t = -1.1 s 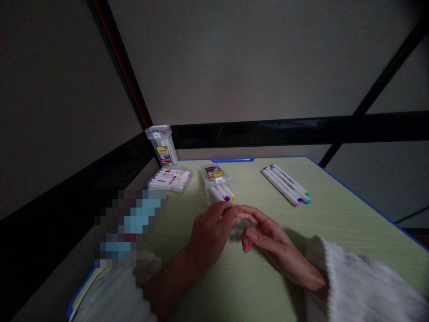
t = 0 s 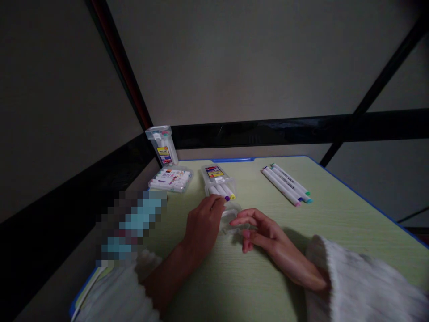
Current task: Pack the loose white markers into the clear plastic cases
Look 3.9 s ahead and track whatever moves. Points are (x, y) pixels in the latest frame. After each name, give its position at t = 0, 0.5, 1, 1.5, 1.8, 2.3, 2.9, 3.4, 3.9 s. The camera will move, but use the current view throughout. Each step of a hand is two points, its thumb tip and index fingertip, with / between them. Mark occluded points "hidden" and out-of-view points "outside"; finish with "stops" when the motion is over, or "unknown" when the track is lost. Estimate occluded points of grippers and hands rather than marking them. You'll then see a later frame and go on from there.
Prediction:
left hand: (221, 206)/(227, 202) (219, 204)/(224, 203) (217, 205)/(220, 204) (215, 205)/(218, 204) (216, 203)/(219, 203) (222, 207)/(227, 202) (234, 215)/(229, 228) (235, 217)/(231, 229) (232, 223)/(229, 239)
right hand: (241, 231)/(240, 221) (240, 235)/(238, 223) (241, 238)/(239, 227) (242, 239)/(239, 228) (242, 239)/(239, 229) (240, 237)/(240, 228) (238, 234)/(244, 237) (241, 229)/(247, 239) (249, 233)/(252, 243)

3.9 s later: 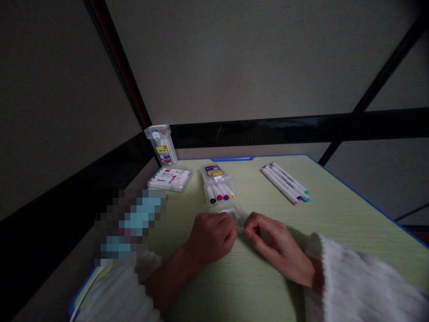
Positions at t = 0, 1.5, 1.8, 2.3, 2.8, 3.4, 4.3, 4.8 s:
white marker with pink ends: (277, 185) (277, 185) (275, 184) (274, 187) (267, 195) (261, 196) (259, 212) (256, 217)
left hand: (231, 222)/(228, 238) (230, 228)/(227, 244) (231, 229)/(227, 245) (230, 231)/(228, 246) (231, 230)/(228, 245) (232, 231)/(229, 245) (254, 245)/(248, 243) (267, 259)/(251, 249)
right hand: (248, 232)/(251, 241) (273, 199)/(271, 188) (272, 199)/(273, 190) (271, 199)/(270, 193) (273, 203)/(266, 199) (262, 205)/(259, 204) (251, 203)/(253, 199) (245, 213)/(249, 214)

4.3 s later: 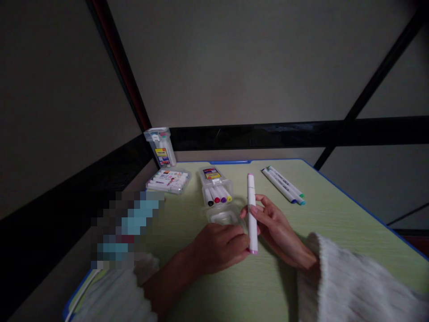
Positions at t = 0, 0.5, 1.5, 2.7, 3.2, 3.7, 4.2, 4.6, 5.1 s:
white marker with pink ends: (252, 213) (251, 218) (248, 216) (246, 221) (243, 226) (241, 226) (241, 228) (239, 224) (233, 216)
left hand: (250, 247)/(244, 245) (262, 261)/(247, 251) (256, 253)/(253, 246) (261, 269)/(258, 252) (271, 285)/(256, 260) (271, 282)/(258, 257) (273, 293)/(258, 262) (268, 275)/(255, 252) (255, 250)/(251, 236)
right hand: (248, 205)/(250, 202) (242, 216)/(246, 216) (249, 218)/(243, 206) (242, 230)/(240, 224) (240, 236)/(240, 232) (242, 227)/(234, 228) (239, 231)/(236, 234) (238, 229)/(235, 232) (241, 221)/(240, 229)

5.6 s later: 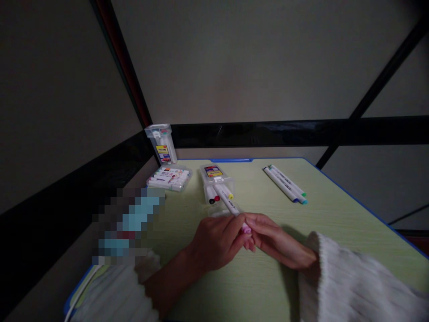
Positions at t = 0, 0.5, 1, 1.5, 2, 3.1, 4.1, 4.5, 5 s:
white marker with pink ends: (230, 206) (227, 202) (224, 199) (222, 196) (221, 194) (216, 189) (215, 188) stops
left hand: (249, 232)/(247, 224) (240, 225)/(244, 214) (235, 217)/(239, 205) (229, 213)/(233, 202) (227, 211)/(230, 205) (218, 207)/(223, 194) (221, 209)/(224, 196) (224, 209)/(227, 214) (226, 212)/(221, 229)
right hand: (243, 220)/(244, 235) (243, 230)/(239, 231) (242, 233)/(231, 222) (244, 234)/(227, 218) (242, 236)/(224, 216) (243, 236)/(223, 215) (243, 233)/(237, 226) (246, 218)/(253, 227) (260, 195)/(265, 203)

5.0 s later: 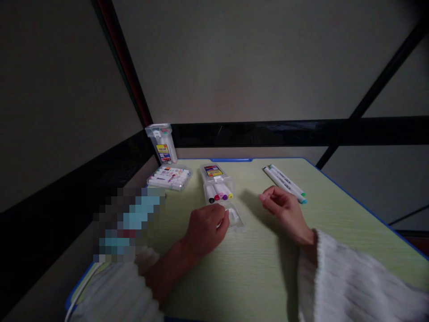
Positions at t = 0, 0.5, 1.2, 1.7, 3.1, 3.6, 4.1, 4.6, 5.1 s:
white marker with dark blue ends: (279, 183) (279, 183) (279, 183) (279, 180) (271, 183) (270, 187) (270, 189) (269, 188) (264, 180)
left hand: (225, 211)/(221, 227) (219, 213)/(216, 229) (223, 222)/(214, 238) (226, 227)/(218, 246) (225, 231)/(217, 253) (227, 232)/(219, 252) stops
right hand: (259, 195)/(265, 202) (277, 191)/(277, 194) (278, 194)/(277, 197) (280, 196)/(279, 186) (276, 196)/(274, 195) (276, 196)/(276, 199) (277, 197)/(276, 200) (274, 197)/(276, 200) (267, 186)/(274, 194)

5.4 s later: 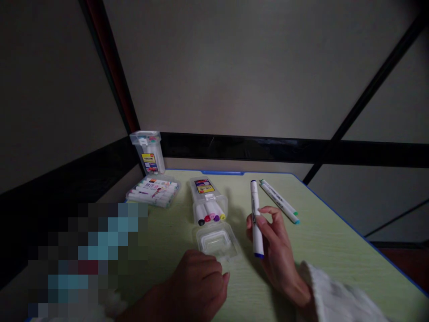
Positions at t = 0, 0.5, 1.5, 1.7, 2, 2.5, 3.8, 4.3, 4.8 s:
white marker with dark blue ends: (257, 217) (248, 229) (235, 244) (235, 244) (233, 247) (232, 248) (226, 250) (227, 245) (227, 241)
left hand: (226, 272)/(213, 301) (225, 275)/(220, 296) (247, 311)/(246, 278) (246, 311)/(245, 278) outside/(241, 280) (245, 320)/(242, 281) (245, 317)/(239, 296) (240, 304)/(240, 277) (235, 291)/(240, 267)
right hand: (259, 216)/(261, 215) (249, 236)/(250, 232) (240, 247)/(232, 241) (240, 247)/(231, 239) (237, 251)/(226, 240) (237, 249)/(223, 238) (235, 263)/(220, 255) (232, 263)/(222, 247) (231, 268)/(221, 239)

